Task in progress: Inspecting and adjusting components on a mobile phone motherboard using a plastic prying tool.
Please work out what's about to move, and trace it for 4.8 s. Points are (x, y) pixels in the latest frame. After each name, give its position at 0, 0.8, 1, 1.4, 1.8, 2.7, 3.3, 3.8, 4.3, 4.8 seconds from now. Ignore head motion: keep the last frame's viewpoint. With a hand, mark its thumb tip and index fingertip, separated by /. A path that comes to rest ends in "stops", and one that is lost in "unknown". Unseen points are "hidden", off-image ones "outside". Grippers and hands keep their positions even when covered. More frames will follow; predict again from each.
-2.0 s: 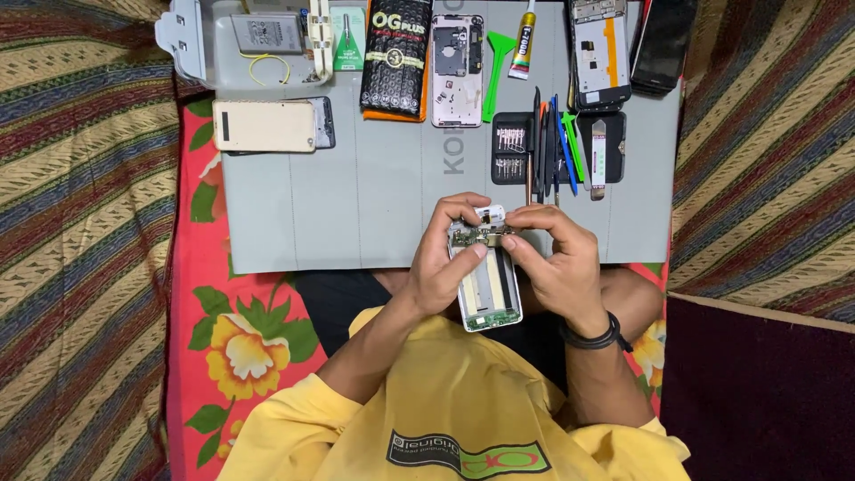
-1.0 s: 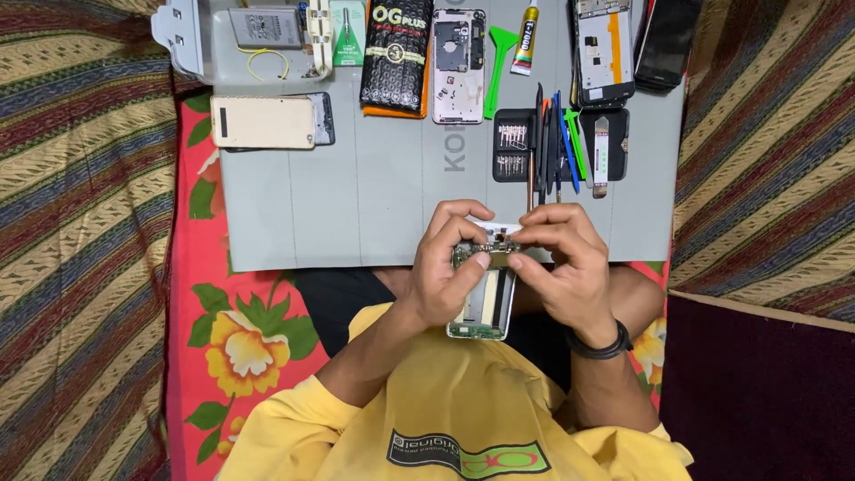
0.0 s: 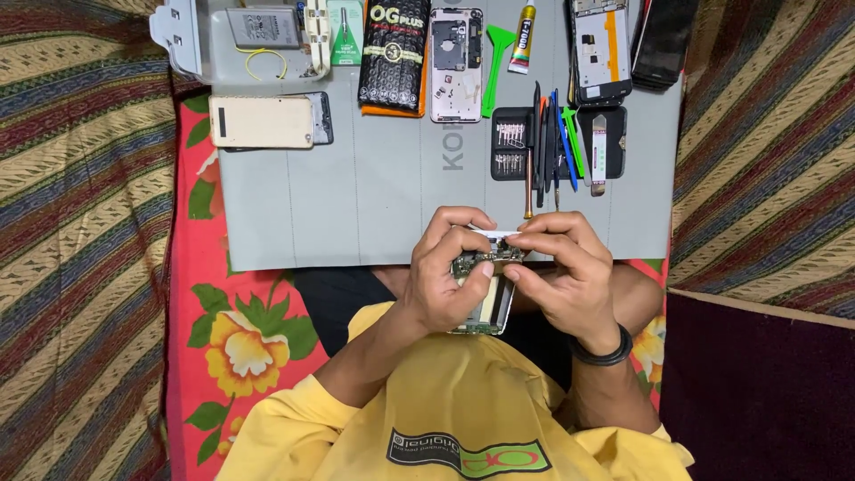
white opened phone frame: (488, 286) (486, 287) (485, 291) (480, 296) (481, 296) (433, 251) (423, 245) (433, 237) (436, 229) (431, 230)
green phone motherboard: (486, 262) (489, 270) (490, 271) (491, 272) (494, 270) (449, 219) (450, 209) (449, 209) (442, 206) (438, 204)
left hand: (489, 265)/(488, 255) (490, 272)/(490, 262) (492, 272)/(493, 263) (494, 273)/(494, 264) (494, 269)/(497, 261) (454, 202)/(451, 203) (454, 205)/(451, 198) (448, 206)/(452, 196) (442, 217)/(445, 199) (439, 213)/(444, 195)
right hand: (503, 265)/(512, 238) (527, 254)/(526, 242) (524, 259)/(515, 251) (523, 260)/(514, 252) (529, 250)/(527, 238) (470, 218)/(461, 208) (473, 202)/(463, 189) (475, 201)/(470, 188) (471, 192)/(467, 182) (471, 201)/(462, 188)

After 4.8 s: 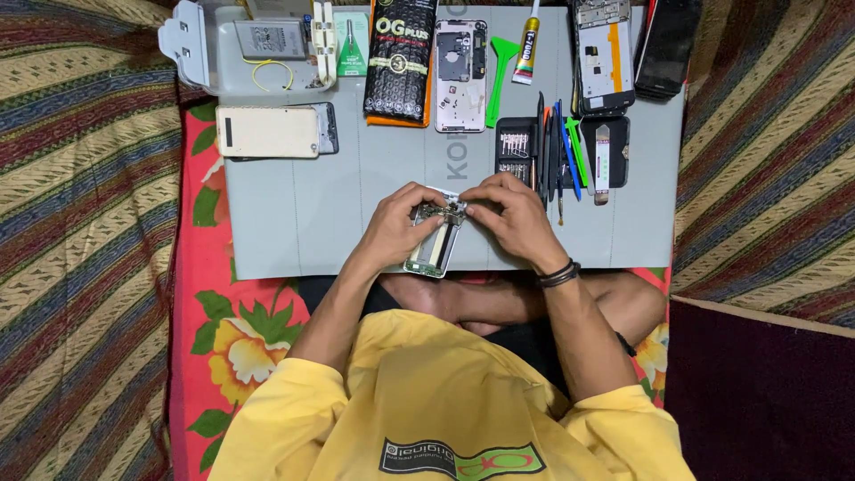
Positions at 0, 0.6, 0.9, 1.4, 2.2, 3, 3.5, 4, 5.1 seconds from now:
white opened phone frame: (433, 239) (434, 238) (434, 239) (461, 232) (486, 243) (487, 243) (490, 250) (492, 255) (486, 261)
green phone motherboard: (440, 214) (441, 209) (442, 209) (462, 200) (490, 210) (491, 209) (491, 221) (496, 228) (489, 228)
tiny black phone component: hidden (462, 197) (479, 193) (460, 256) (481, 262) (482, 260) (479, 268) (481, 270) (481, 280)
left hand: (441, 222)/(445, 205) (439, 217)/(442, 195) (437, 210)/(440, 194) (452, 201)/(455, 182) (476, 226)/(473, 186) (475, 222)/(465, 183) (478, 222)/(476, 192) (478, 225)/(481, 204) (486, 237)/(476, 199)
right hand: (471, 210)/(463, 198) (473, 200)/(468, 194) (487, 198)/(485, 193) (475, 257)/(472, 250) (490, 267)/(489, 262) (492, 267)/(492, 263) (487, 273)/(486, 271) (490, 274)/(488, 272) (492, 283)/(490, 281)

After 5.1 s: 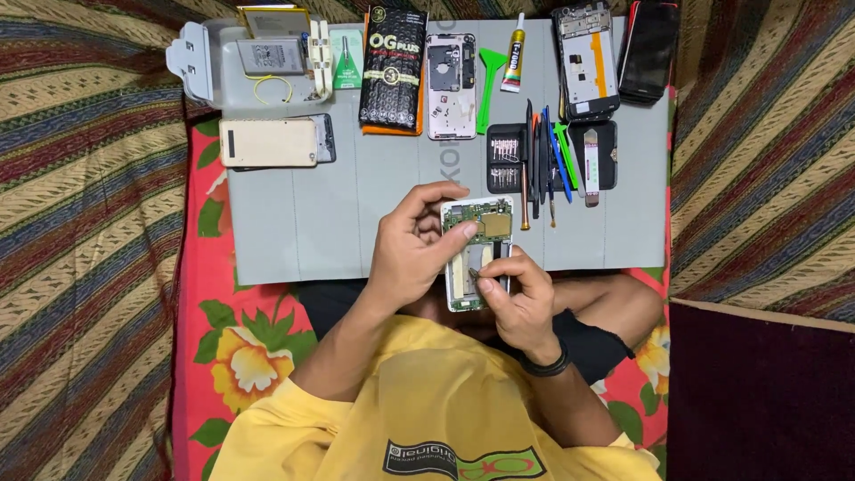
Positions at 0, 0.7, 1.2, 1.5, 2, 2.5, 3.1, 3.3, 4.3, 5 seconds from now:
white opened phone frame: (477, 254) (494, 245) (500, 259) (499, 256) (490, 238) (485, 242) (476, 237) (475, 242) (454, 254) (467, 256)
green phone motherboard: (478, 222) (492, 249) (497, 264) (496, 261) (489, 238) (486, 242) (477, 236) (475, 234) (447, 215) (463, 228)
left hand: (476, 230)/(465, 194) (490, 252)/(482, 225) (490, 266)/(487, 246) (490, 265)/(485, 244) (485, 245)/(480, 221) (483, 241)/(479, 224) (498, 246)/(481, 205) (493, 242)/(481, 211) (464, 218)/(451, 192) (475, 228)/(475, 202)
right hand: (484, 277)/(482, 274) (488, 278)/(490, 274) (490, 272)/(495, 271) (488, 272)/(492, 271) (483, 270)/(483, 266) (480, 270)/(481, 267) (477, 269)/(478, 268) (476, 269)/(476, 267) (483, 221)/(482, 219) (503, 235)/(497, 222)

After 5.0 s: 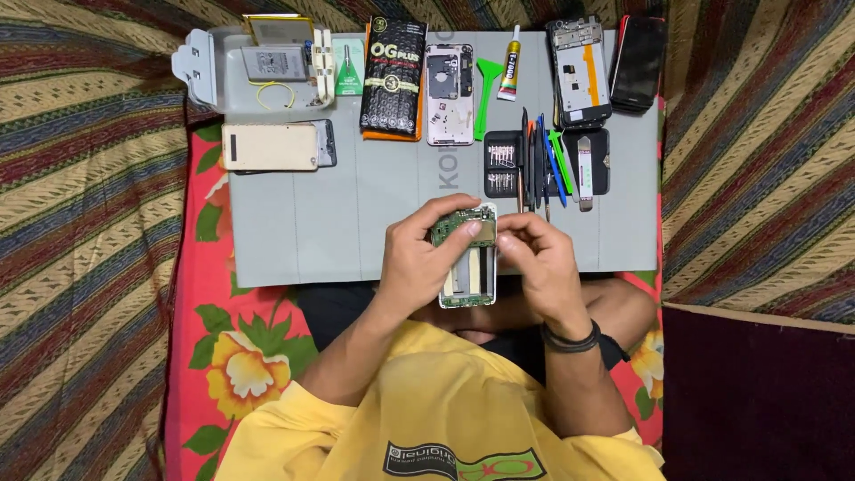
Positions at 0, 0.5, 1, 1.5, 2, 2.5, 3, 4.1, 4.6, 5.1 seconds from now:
white opened phone frame: (468, 258) (476, 263) (479, 265) (484, 264) (482, 267) (483, 269) (482, 266) (480, 261) (489, 256) (490, 257)
green phone motherboard: (464, 230) (476, 239) (482, 244) (484, 237) (483, 234) (486, 234) (484, 232) (487, 237) (491, 249) (492, 255)
left hand: (476, 229)/(476, 204) (491, 244)/(482, 202) (490, 249)/(487, 216) (485, 244)/(484, 195) (479, 249)/(479, 189) (484, 262)/(483, 186) (477, 258)/(477, 184) (482, 260)/(487, 198) (482, 267)/(491, 225) (490, 272)/(494, 233)
right hand: (503, 237)/(496, 225) (505, 248)/(506, 241) (508, 252)/(511, 244) (512, 242)/(513, 233) (493, 251)/(509, 205) (499, 255)/(507, 207) (506, 257)/(513, 208) (509, 252)/(521, 208) (516, 246)/(527, 224) (519, 250)/(531, 234)

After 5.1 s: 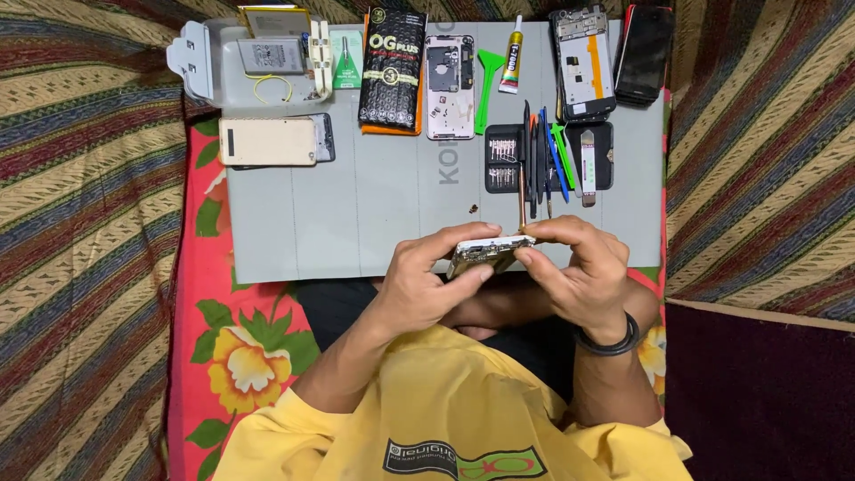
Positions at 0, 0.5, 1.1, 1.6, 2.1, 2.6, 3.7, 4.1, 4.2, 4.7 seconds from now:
green phone motherboard: (490, 253) (485, 245) (481, 237) (483, 243) (484, 245) (485, 247) (485, 260) stops
left hand: (488, 270)/(492, 230) (486, 263)/(484, 222) (479, 256)/(477, 213) (483, 255)/(480, 221) (480, 257)/(481, 228) (486, 259)/(485, 231) (488, 264)/(487, 244) (490, 271)/(486, 253) stops
right hand: (519, 247)/(530, 231) (514, 238)/(523, 218) (497, 245)/(511, 211) (503, 245)/(509, 224) (506, 246)/(511, 232) (512, 240)/(510, 230) (504, 256)/(506, 243) (503, 263)/(506, 251) stops

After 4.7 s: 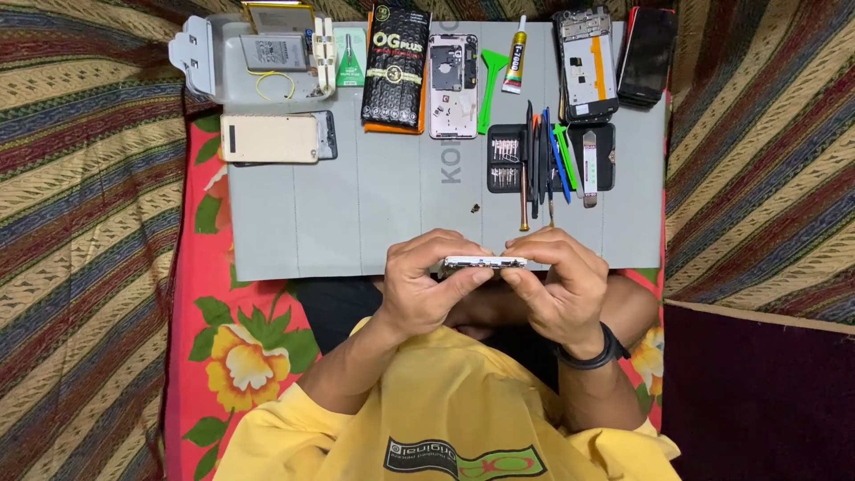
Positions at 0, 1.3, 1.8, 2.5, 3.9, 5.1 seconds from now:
white opened phone frame: (485, 262) (478, 247) (489, 248) (490, 243) (491, 266) (496, 270)
green phone motherboard: (485, 266) (478, 252) (491, 251) (486, 255) (493, 239) (490, 240)
left hand: (493, 272)/(486, 256) (483, 251)/(462, 208) (483, 248)/(483, 230) (475, 244)/(475, 230) (487, 246)/(482, 221) (489, 257)/(482, 218)
right hand: (505, 266)/(508, 253) (501, 259)/(507, 247) (504, 257)/(510, 245) (504, 255)/(503, 246) (506, 248)/(511, 230) (519, 228)/(505, 227)

